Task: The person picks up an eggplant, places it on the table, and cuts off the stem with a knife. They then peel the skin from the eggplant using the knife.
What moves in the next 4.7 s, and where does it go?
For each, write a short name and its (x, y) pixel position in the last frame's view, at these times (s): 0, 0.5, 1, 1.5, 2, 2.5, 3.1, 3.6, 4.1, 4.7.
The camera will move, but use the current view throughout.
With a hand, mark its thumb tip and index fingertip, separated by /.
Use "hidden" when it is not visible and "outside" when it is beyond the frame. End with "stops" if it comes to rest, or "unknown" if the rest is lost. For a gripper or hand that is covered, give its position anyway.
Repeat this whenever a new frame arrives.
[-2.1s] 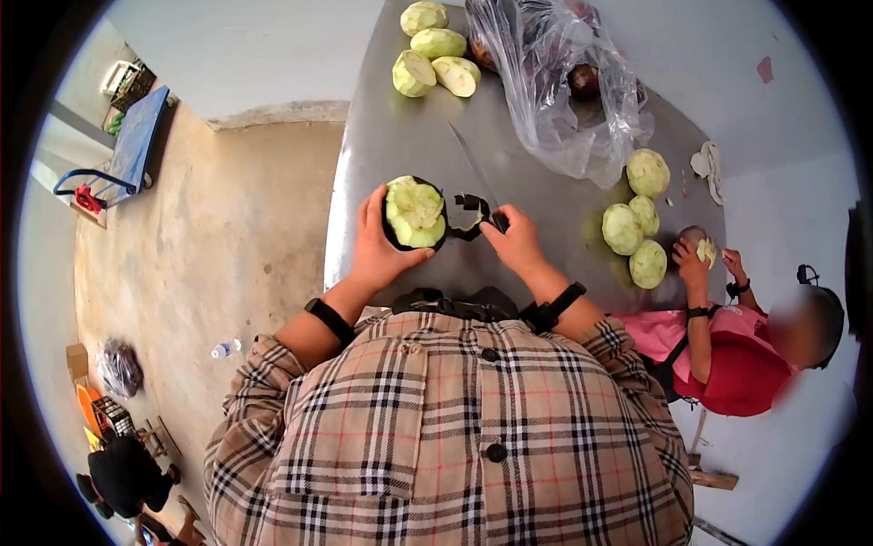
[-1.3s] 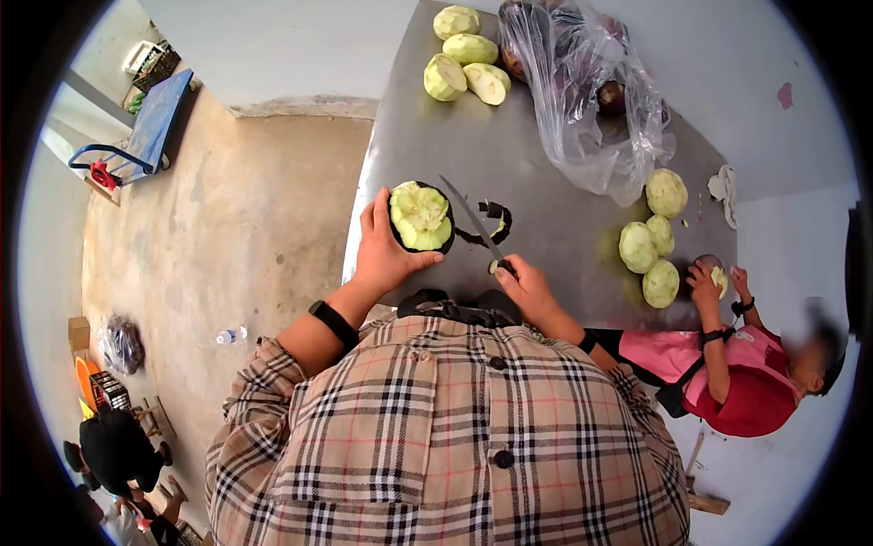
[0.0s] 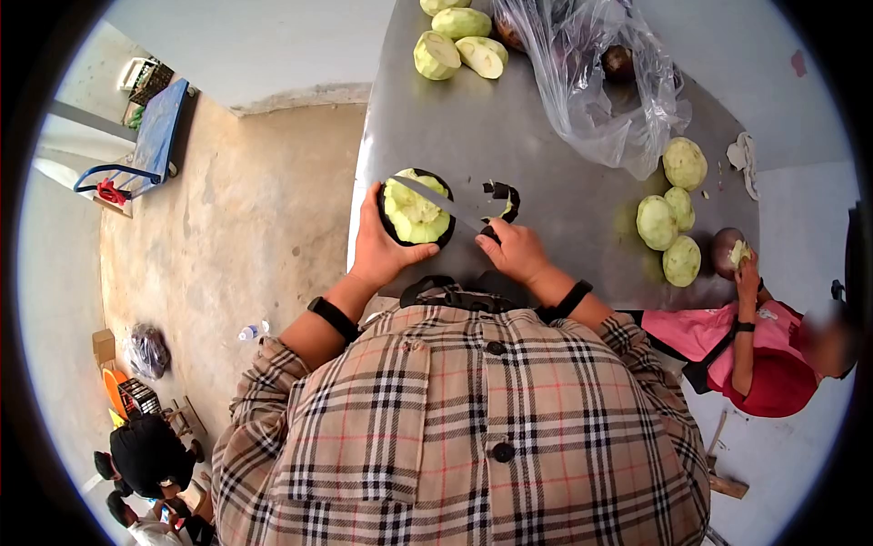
black-handled kitchen knife: (447, 207) (425, 216) (441, 210) (443, 203) (424, 207) (416, 198) (433, 210) (430, 206) (409, 199) (423, 202)
left hand: (432, 250)/(375, 183) (432, 253)/(378, 184) (430, 250)/(378, 182) (432, 242)/(365, 185) (427, 239)/(369, 183) (421, 243)/(373, 179) (406, 246)/(384, 174) (423, 236)/(371, 186) (410, 239)/(372, 187) (407, 242)/(378, 182)
right hand: (475, 239)/(493, 235) (457, 243)/(476, 234) (471, 237)/(489, 231) (471, 237)/(493, 233) (454, 238)/(478, 233) (448, 226)/(471, 222) (461, 241)/(483, 237) (457, 238)/(479, 235) (445, 231)/(465, 223) (452, 233)/(472, 230)

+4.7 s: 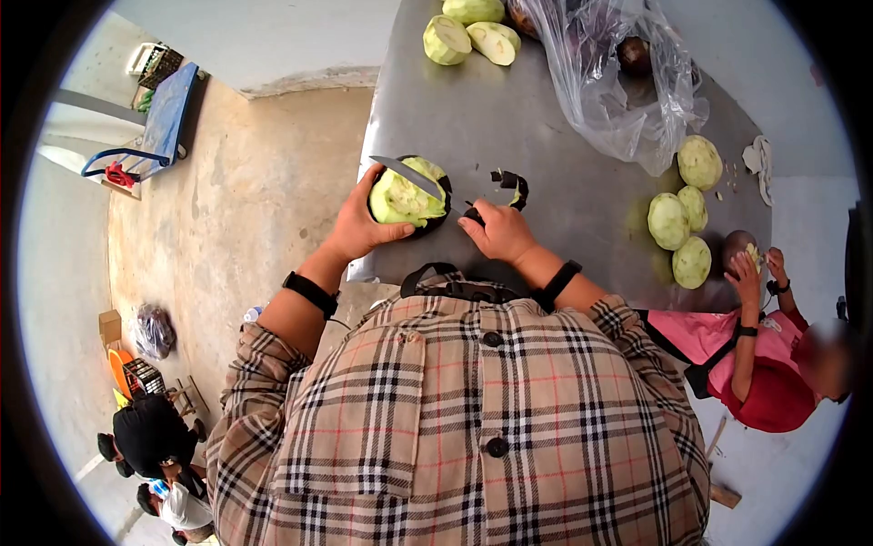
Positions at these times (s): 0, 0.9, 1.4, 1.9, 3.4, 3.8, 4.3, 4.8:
partly peeled eggplant: (409, 195) (411, 197) (412, 195) (415, 195) (411, 191) (405, 176) stops
black-handled kitchen knife: (430, 188) (445, 190) (437, 180) (432, 166) (485, 186) (479, 187) (469, 175) (459, 181)
green and dark eggplant peel strip: hidden (436, 170) (441, 174) (447, 182) (483, 198) stops
left hand: (412, 229)/(385, 167) (418, 232)/(386, 168) (420, 227)/(382, 171) (423, 230)/(381, 171) (396, 214)/(384, 153) (373, 177)/(374, 159) (412, 192)/(376, 157) (405, 210)/(379, 150)
right hand: (459, 221)/(479, 218) (468, 227)/(488, 226) (462, 218)/(482, 223) (457, 204)/(473, 212) (496, 208)/(492, 228) (488, 211)/(488, 230) (485, 215)/(487, 232) (479, 221)/(489, 228)

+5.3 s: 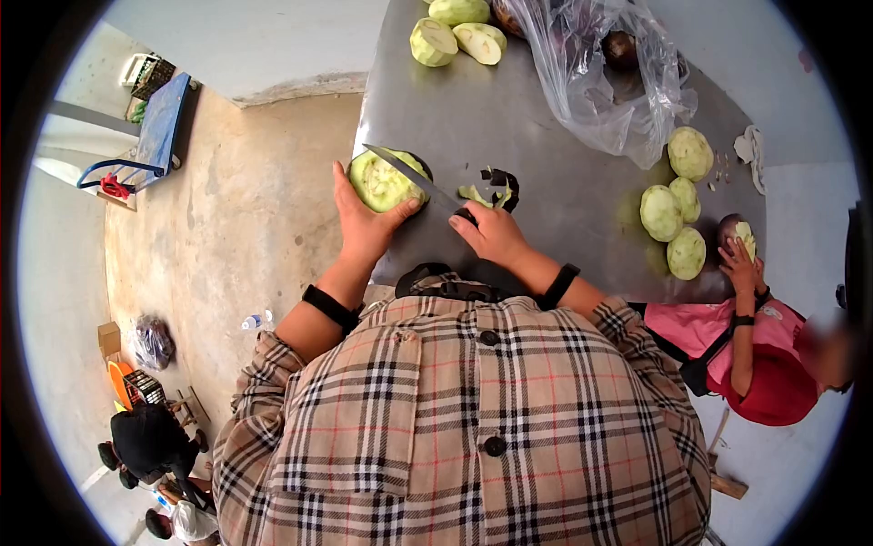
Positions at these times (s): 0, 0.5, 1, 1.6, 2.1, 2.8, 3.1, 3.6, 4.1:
partly peeled eggplant: (390, 182) (391, 183) (388, 185) (408, 196) (410, 194) (405, 194) (401, 192) (395, 194) (391, 191)
black-handled kitchen knife: (420, 182) (405, 179) (411, 179) (414, 193) (414, 193) (422, 188) (423, 185) (409, 195) (395, 198)
left hand: (414, 203)/(337, 166) (407, 209)/(355, 161) (401, 212)/(358, 158) (413, 225)/(377, 160) (423, 231)/(377, 168) (417, 227)/(372, 170) (409, 225)/(373, 166) (419, 229)/(351, 184) (404, 226)/(362, 178)
right hand: (450, 221)/(466, 221) (438, 215)/(456, 212) (443, 213)/(463, 209) (449, 231)/(469, 224) (447, 231)/(466, 223) (451, 224)/(470, 220) (454, 221)/(474, 217) (446, 231)/(467, 227) (433, 230)/(456, 225)

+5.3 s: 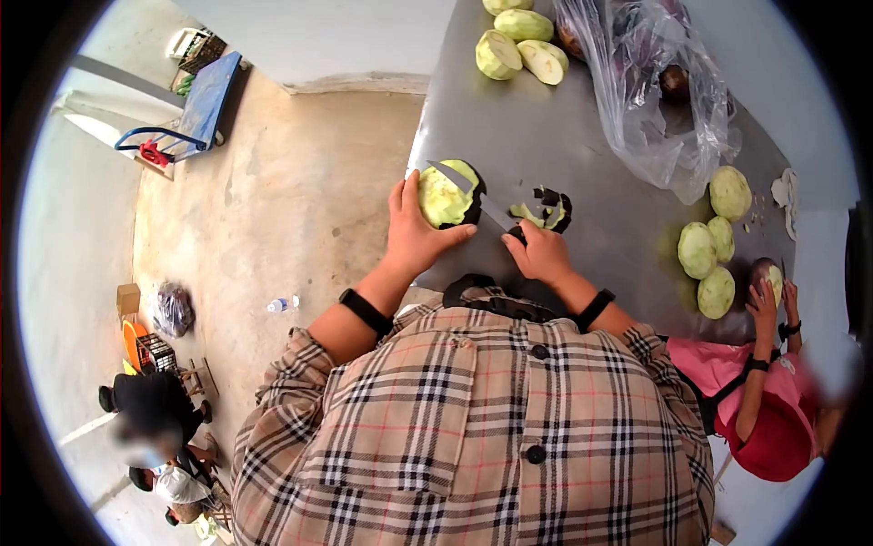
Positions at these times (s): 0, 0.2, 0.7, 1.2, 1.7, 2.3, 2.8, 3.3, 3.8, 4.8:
partly peeled eggplant: (450, 195) (447, 197) (445, 200) (442, 199) (440, 203) (443, 203) (438, 205) (432, 206) (456, 194) (450, 201)
black-handled kitchen knife: (476, 195) (472, 201) (453, 199) (463, 196) (471, 201) (457, 206) (454, 198) (469, 194) (558, 171) (586, 202)
long eggplant peel strip: hidden hidden hidden hidden hidden (459, 225) (456, 224) (458, 222) (536, 182) (552, 217)
left hand: (467, 231)/(411, 173) (458, 233)/(413, 174) (450, 238)/(416, 175) (443, 237)/(415, 173) (432, 234)/(418, 165) (448, 239)/(412, 178) (442, 239)/(411, 183) (432, 243)/(412, 179) (452, 234)/(440, 170) (451, 237)/(432, 174)
right hand: (503, 238)/(521, 237) (502, 240)/(522, 238) (486, 235)/(508, 231) (493, 229)/(515, 226) (501, 239)/(522, 236) (488, 243)/(510, 239) (485, 233)/(507, 229) (500, 230)/(517, 225) (562, 222)/(572, 225) (614, 235)/(621, 233)

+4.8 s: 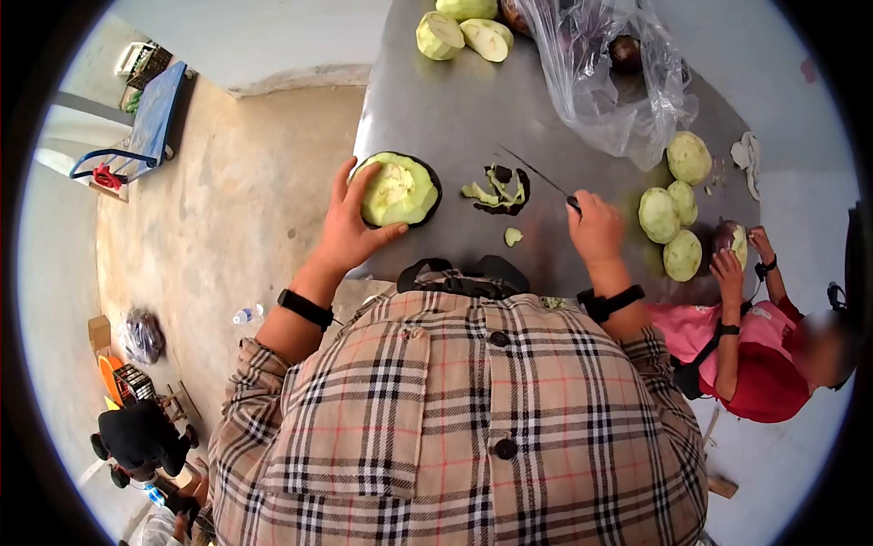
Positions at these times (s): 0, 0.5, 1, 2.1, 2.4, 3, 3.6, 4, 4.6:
partly peeled eggplant: (398, 190) (396, 193) (390, 182) (386, 182) (385, 183) (382, 186) (382, 187) (381, 187) (387, 191)
black-handled kitchen knife: (540, 177) (520, 167) (468, 197) (402, 184) (413, 181) (396, 183) (398, 179) (402, 176) (394, 184)
left hand: (403, 226)/(378, 164) (408, 230)/(366, 170) (394, 210)/(350, 158) (408, 212)/(370, 179) (408, 213)/(370, 179) (398, 222)/(367, 184) (395, 229)/(367, 188) (409, 225)/(360, 177) (413, 224)/(365, 182)
right hand: (573, 208)/(579, 205) (541, 216)/(552, 203) (490, 223)/(496, 210) (440, 223)/(462, 215) (447, 221)/(467, 215) (434, 220)/(455, 212) (439, 215)/(458, 208) (439, 214)/(461, 208) (432, 223)/(452, 218)

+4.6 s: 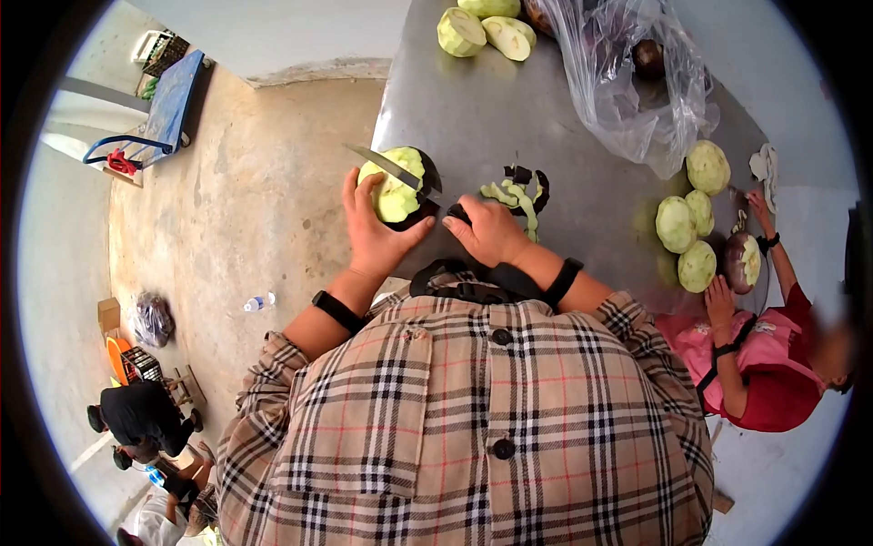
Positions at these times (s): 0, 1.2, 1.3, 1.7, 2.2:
black-handled kitchen knife: (408, 180) (426, 177) (423, 178) (420, 175) (399, 185)
right hand: (445, 221)/(465, 217) (462, 216)/(481, 209) (462, 219)/(481, 211) (457, 218)/(477, 212) (443, 223)/(462, 215)

